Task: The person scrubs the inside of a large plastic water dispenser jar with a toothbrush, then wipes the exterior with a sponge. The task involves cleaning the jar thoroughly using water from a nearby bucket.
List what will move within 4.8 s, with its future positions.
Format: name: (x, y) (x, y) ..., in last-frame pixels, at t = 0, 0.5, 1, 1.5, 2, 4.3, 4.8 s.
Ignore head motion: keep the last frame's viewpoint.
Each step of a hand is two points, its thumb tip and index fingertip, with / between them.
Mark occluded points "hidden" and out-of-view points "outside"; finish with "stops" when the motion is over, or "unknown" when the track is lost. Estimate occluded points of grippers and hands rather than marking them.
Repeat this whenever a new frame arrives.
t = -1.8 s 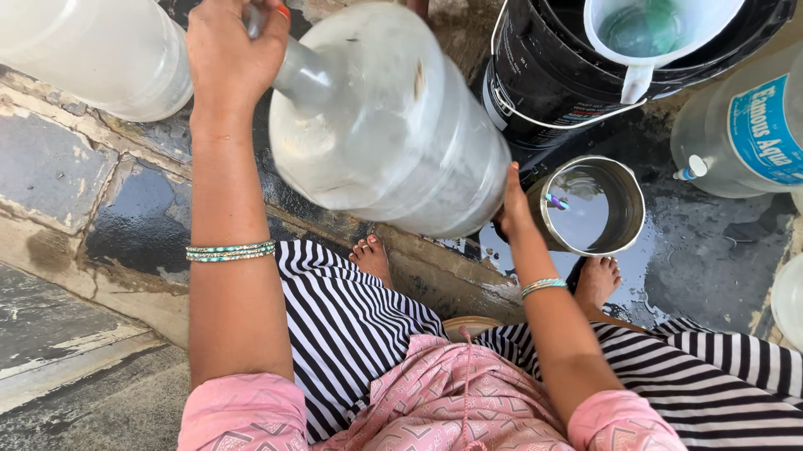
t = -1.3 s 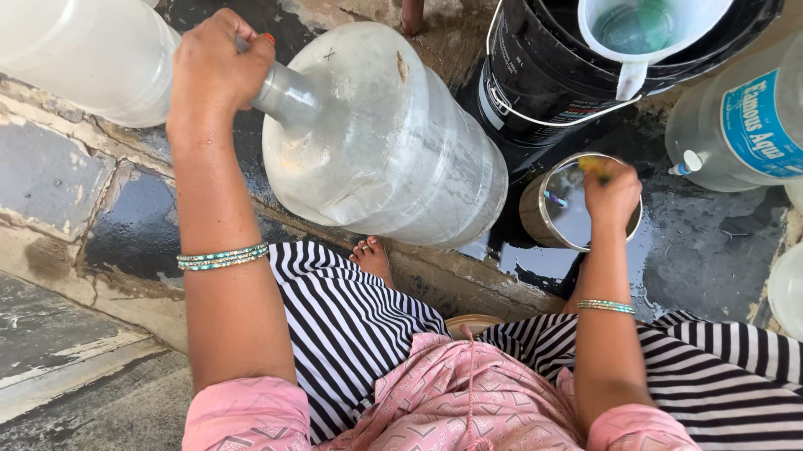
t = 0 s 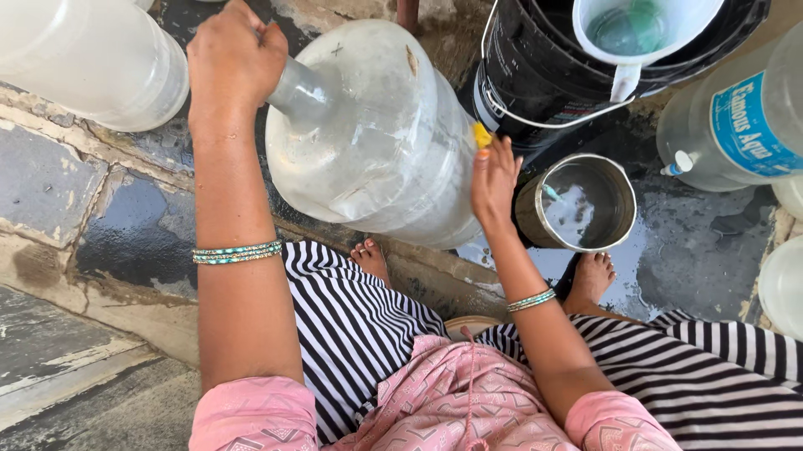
large clear plastic water jar: (376, 135) (394, 130) (410, 122) (406, 115) (407, 130) (369, 131) (369, 138)
yellow sponge: (482, 135) (400, 189) (437, 124) (407, 172) (414, 56) hidden (391, 98)
left hand: (272, 27)/(255, 30) (283, 13)/(269, 19) (336, 11)/(321, 8) (323, 19)/(308, 17) (349, 19)/(335, 13) (240, 48)/(224, 53) (232, 57)/(218, 69)
right hand: (480, 148)/(487, 133) (383, 260)/(378, 188) (391, 194)/(421, 116) (379, 256)/(382, 174) (363, 133)/(395, 60) (553, 159)/(488, 165) (405, 184)/(400, 120)

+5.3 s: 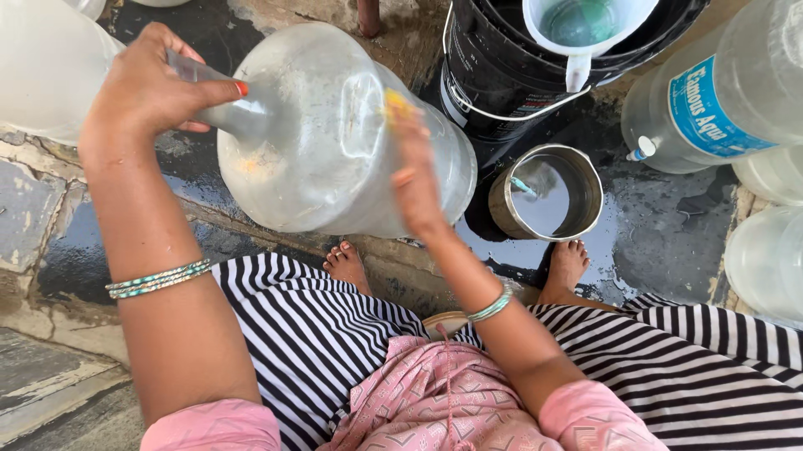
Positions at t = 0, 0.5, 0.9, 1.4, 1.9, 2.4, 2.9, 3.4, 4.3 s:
large clear plastic water jar: (341, 132) (340, 129) (345, 130) (345, 129) (345, 128) (344, 124) (349, 121) (354, 114) (374, 122)
yellow sponge: (397, 106) (467, 157) (423, 150) (382, 122) (462, 140) (481, 158) (457, 144) (423, 124) (361, 6)
left hand: (240, 93)/(192, 63) (236, 79)/(188, 49) (241, 69)/(219, 40) unknown
right hand: (409, 168)/(406, 118) (458, 165)/(477, 145) (405, 203)/(430, 158) (381, 204)/(398, 142) (452, 152)/(461, 134) (475, 154)/(487, 151) (545, 179)/(555, 174) (423, 148)/(424, 136) (358, 55)/(355, 16)

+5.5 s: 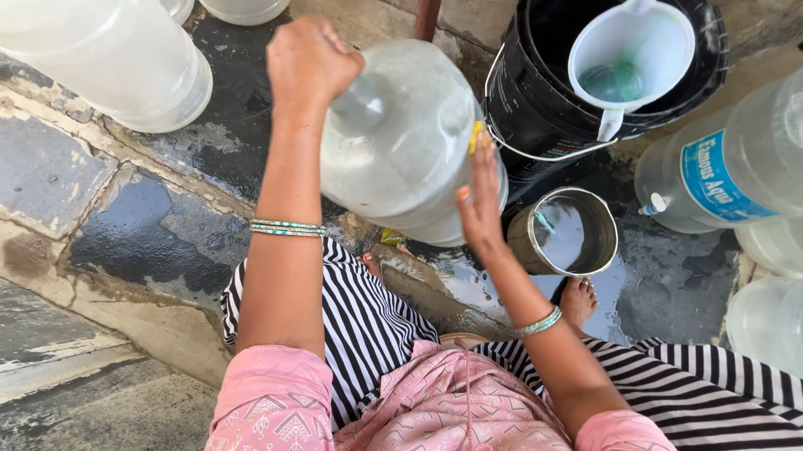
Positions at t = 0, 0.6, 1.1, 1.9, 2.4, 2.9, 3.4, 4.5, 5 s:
large clear plastic water jar: (408, 140) (387, 145) (381, 148) (383, 142) (387, 142) (387, 136) (382, 144) (386, 142) (396, 143)
yellow sponge: (477, 137) (488, 165) (488, 171) (480, 165) (498, 192) (469, 175) (500, 196) (393, 150) (459, 144)
left hand: (347, 54)/(336, 55) (309, 71)/(288, 64) (287, 75)/(266, 67) (283, 67)/(263, 58) (286, 63)/(270, 57) (291, 58)/(270, 59) (285, 59)/(261, 61) (285, 60)/(271, 41) (314, 60)/(310, 53)
right hand: (457, 191)/(478, 137) (502, 156)/(489, 151) (499, 165)/(486, 157) (485, 186)/(483, 159) (494, 184)/(498, 174) (455, 194)/(473, 177) (492, 180)/(488, 188) (397, 198)/(417, 159) (458, 189)/(468, 157)

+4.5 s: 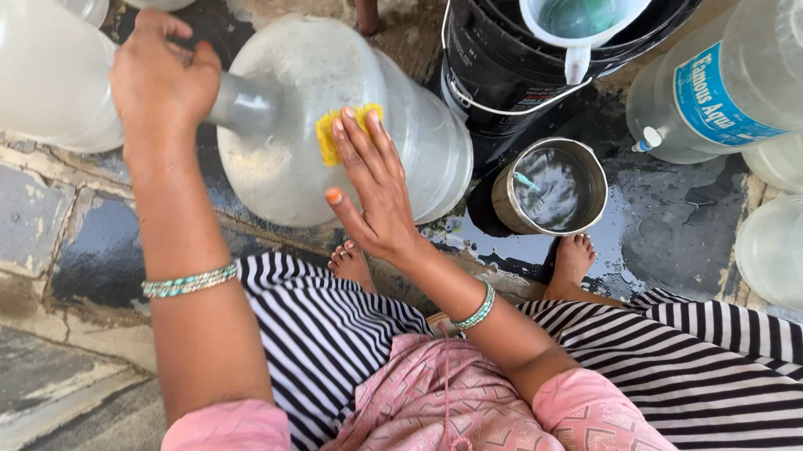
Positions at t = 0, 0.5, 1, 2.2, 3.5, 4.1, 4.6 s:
yellow sponge: (344, 133) (418, 112) (364, 57) (430, 157) (477, 153) (476, 145) (381, 160)
left hand: (201, 51)/(179, 31) (233, 46)/(226, 38) (298, 63)/(264, 27) (286, 44)/(247, 16) (236, 65)/(201, 44) (199, 72)/(172, 58) (205, 64)/(172, 58)
right hand: (360, 185)/(373, 138) (423, 164)/(432, 124) (343, 124)/(343, 62) (406, 211)/(415, 161) (483, 146)/(475, 135) (489, 123)/(470, 137) (373, 213)/(392, 166)

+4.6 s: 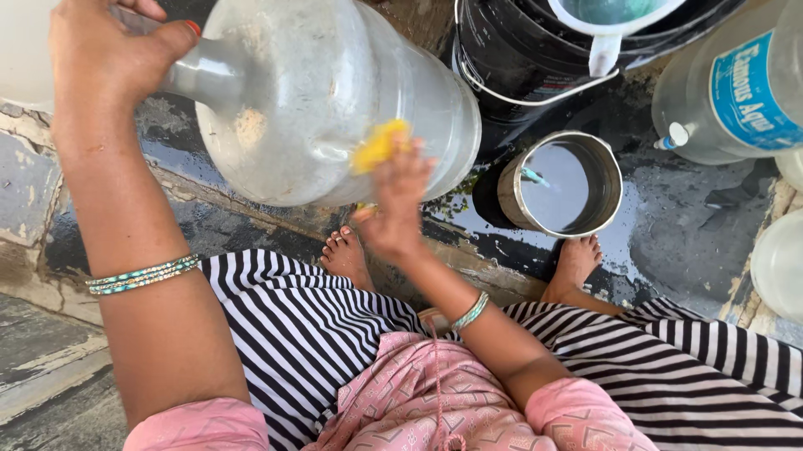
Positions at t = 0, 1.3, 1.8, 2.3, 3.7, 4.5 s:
yellow sponge: (380, 147) (471, 138) (485, 149) (593, 152) (426, 120) (455, 118)
left hand: (186, 34)/(149, 26) (213, 65)/(151, 41) (222, 48)/(156, 28) (226, 38)/(185, 27) (246, 37)/(204, 16) (216, 42)/(156, 15)
right hand: (369, 203)/(391, 154) (452, 149)/(465, 132) (500, 141)/(502, 134) (585, 163)/(584, 149) (436, 146)/(446, 129) (453, 156)/(461, 116)

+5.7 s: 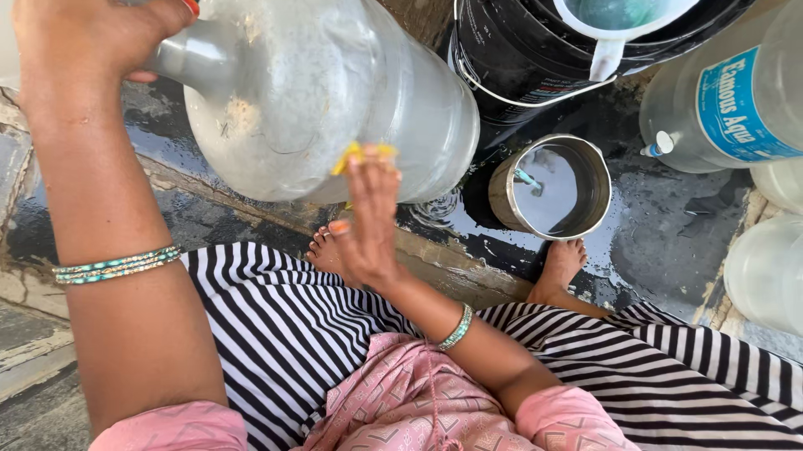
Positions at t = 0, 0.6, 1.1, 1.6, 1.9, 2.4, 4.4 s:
large clear plastic water jar: (326, 98) (327, 96) (330, 98) (332, 99) (336, 93) (345, 81) (322, 88)
yellow sponge: (361, 157) (495, 149) (550, 183) (562, 167) (452, 81) (386, 82) (374, 85)
left hand: (184, 5)/outside outside unknown
right hand: (347, 215)/(365, 162) (511, 152)/(515, 141) (549, 175)/(561, 158) (563, 148)/(565, 148) (461, 82)/(460, 73) (380, 126)/(383, 71) (358, 159)/(381, 102)

